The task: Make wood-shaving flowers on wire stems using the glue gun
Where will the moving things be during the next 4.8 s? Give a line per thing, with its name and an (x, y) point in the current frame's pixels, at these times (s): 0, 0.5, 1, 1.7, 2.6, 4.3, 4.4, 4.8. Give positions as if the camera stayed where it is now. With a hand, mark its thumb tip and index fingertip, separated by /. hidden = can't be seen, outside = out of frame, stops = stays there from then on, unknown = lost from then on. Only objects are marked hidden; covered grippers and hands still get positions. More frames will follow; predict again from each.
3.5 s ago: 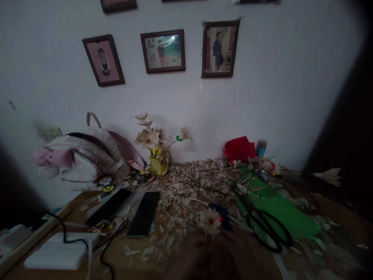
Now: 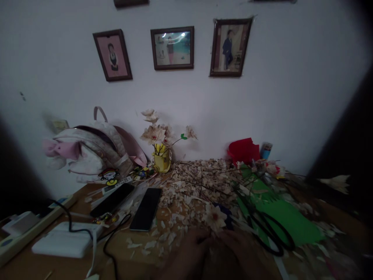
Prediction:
wood-shaving flower on wire stem: (215, 219) (214, 219) (202, 210) (197, 210) (182, 204) stops
left hand: (214, 241)/(215, 249) (211, 241)/(212, 249) (206, 228)/(207, 236) (199, 221)/(204, 233) (190, 215)/(192, 224) (191, 216)/(192, 227) stops

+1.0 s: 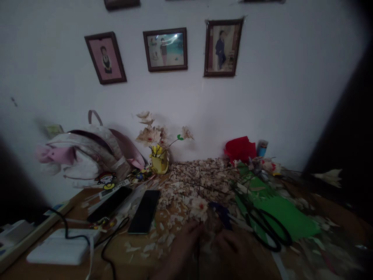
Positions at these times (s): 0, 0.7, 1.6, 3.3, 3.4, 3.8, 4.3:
wood-shaving flower on wire stem: (199, 210) (194, 210) (180, 205) (181, 206) (181, 206) (181, 206) (182, 212)
left hand: (204, 228)/(205, 236) (197, 221)/(202, 233) (188, 215)/(190, 225) (189, 217)/(190, 227) (189, 217)/(191, 227) (189, 218)/(191, 228) (193, 220)/(192, 227)

